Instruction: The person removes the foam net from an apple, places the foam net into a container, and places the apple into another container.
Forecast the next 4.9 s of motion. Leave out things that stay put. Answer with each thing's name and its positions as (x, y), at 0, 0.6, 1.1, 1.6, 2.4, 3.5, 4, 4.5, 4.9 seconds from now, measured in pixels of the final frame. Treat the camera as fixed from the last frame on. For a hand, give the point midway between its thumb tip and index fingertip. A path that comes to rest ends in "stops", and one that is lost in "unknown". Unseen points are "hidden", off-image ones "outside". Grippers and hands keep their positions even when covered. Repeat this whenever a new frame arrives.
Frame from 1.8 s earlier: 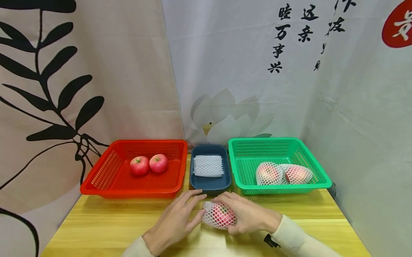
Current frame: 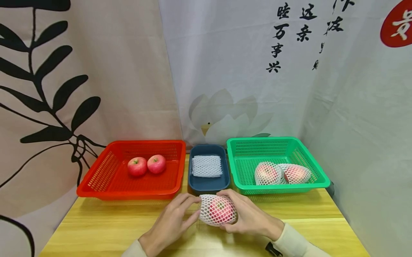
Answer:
red apple: (221, 210) (219, 207) (218, 205) (215, 208) (209, 205) (203, 202) (199, 198) (194, 195) (187, 188)
white foam net: (217, 210) (217, 207) (219, 205) (221, 206) (218, 202) (215, 198) (217, 194) (218, 190) (216, 178)
left hand: (198, 207) (201, 205) (206, 205) (213, 207) (211, 205) (205, 202) (202, 199) (197, 194) (191, 187)
right hand: (215, 210) (213, 208) (213, 204) (213, 203) (213, 199) (217, 194) (220, 189) (221, 182) (221, 172)

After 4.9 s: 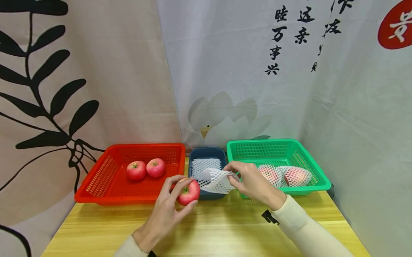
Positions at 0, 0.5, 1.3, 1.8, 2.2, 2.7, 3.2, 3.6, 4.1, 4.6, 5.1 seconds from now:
red apple: (187, 192) (184, 184) (175, 176) (173, 172) (172, 170) (171, 167) (170, 168) (169, 167) (168, 169) (167, 172) (166, 175)
white foam net: (216, 181) (209, 169) (204, 172) (205, 182) (206, 180) (207, 179) (207, 179) (208, 180) (211, 182) stops
left hand: (191, 191) (189, 184) (180, 176) (177, 173) (175, 169) (173, 165) (172, 164) (171, 163) (170, 166) (171, 170) (171, 175)
right hand: (221, 175) (214, 166) (206, 172) (203, 184) (202, 189) (200, 193) (200, 195) (199, 187) (207, 178) (218, 170) (227, 167)

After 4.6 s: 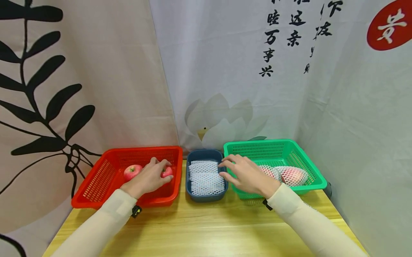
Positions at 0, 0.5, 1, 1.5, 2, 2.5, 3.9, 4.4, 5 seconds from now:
red apple: (165, 174) (164, 178) (165, 182) (162, 187) stops
left hand: (168, 173) (169, 177) (169, 182) (169, 180) (172, 172) (184, 168) (216, 176) (224, 178) (231, 178)
right hand: (216, 172) (224, 168) (232, 166) (235, 165) (237, 162) (242, 160) (255, 164) (257, 167) (258, 169)

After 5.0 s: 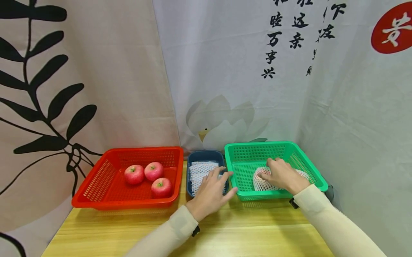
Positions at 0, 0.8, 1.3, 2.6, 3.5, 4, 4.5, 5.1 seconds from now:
red-yellow apple: (265, 179) (263, 178) (262, 177) (260, 176) (257, 176) (255, 173) stops
white foam net: (265, 180) (263, 178) (263, 178) (259, 178) (255, 176) (253, 173) stops
right hand: (259, 171) (256, 175) (251, 174) (254, 178) (251, 175) (248, 174) (249, 173) (247, 176)

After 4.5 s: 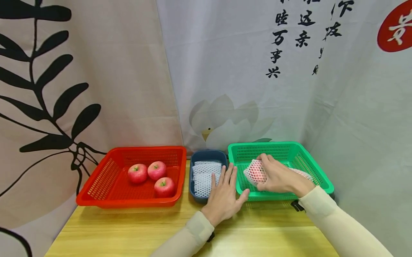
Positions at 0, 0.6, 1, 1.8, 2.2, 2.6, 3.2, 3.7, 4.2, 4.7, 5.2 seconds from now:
red-yellow apple: (258, 172) (257, 175) (256, 178) (249, 189) (244, 196) (237, 205) (230, 218) (231, 218) (230, 218) (228, 218) (226, 215)
white foam net: (256, 172) (255, 175) (254, 178) (247, 189) (242, 196) (235, 205) (228, 218) (230, 218) (229, 218) (227, 218) (225, 215)
left hand: (239, 176) (237, 176) (233, 178) (224, 181) (217, 184) (212, 188) (207, 199) (206, 206) (210, 210) stops
right hand: (253, 173) (251, 176) (249, 177) (241, 190) (236, 196) (229, 204) (222, 217) (224, 215) (222, 218) (222, 218) (220, 215)

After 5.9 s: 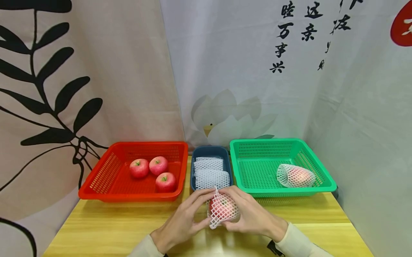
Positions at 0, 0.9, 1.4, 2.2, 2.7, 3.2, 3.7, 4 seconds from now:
red-yellow apple: (223, 207) (218, 207) (215, 205) (211, 202) (209, 201) (206, 199) (202, 197) (200, 197)
white foam net: (223, 208) (225, 208) (223, 206) (222, 202) (222, 198) (225, 196) (227, 188) (228, 183)
right hand: (216, 206) (215, 202) (216, 201) (219, 204) (223, 198) (225, 188) (225, 179) (224, 170)

